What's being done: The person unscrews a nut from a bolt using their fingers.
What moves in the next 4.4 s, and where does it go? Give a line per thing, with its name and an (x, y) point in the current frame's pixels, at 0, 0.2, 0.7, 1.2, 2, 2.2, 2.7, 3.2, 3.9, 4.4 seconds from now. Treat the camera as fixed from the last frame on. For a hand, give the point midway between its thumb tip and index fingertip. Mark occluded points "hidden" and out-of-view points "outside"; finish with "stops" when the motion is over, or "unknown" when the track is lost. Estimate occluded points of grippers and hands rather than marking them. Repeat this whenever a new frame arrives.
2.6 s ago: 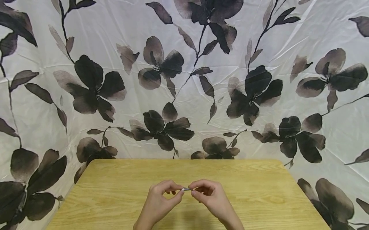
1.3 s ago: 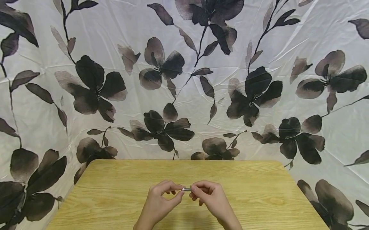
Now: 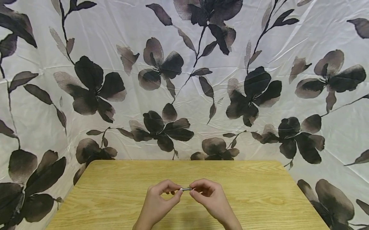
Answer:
silver metal bolt: (185, 189) (184, 189) (184, 189) (185, 189) (186, 189) (185, 188) (184, 189) (184, 190) (180, 197) (181, 205)
small silver nut: (191, 188) (190, 189) (190, 189) (190, 189) (192, 187) (193, 187) (195, 184) (197, 185) (194, 195) (192, 203)
left hand: (177, 189) (177, 189) (176, 189) (176, 190) (178, 190) (177, 189) (176, 191) (177, 191) (173, 198) (175, 205)
right hand: (185, 187) (185, 188) (186, 184) (184, 187) (187, 185) (187, 184) (189, 183) (191, 183) (188, 194) (185, 203)

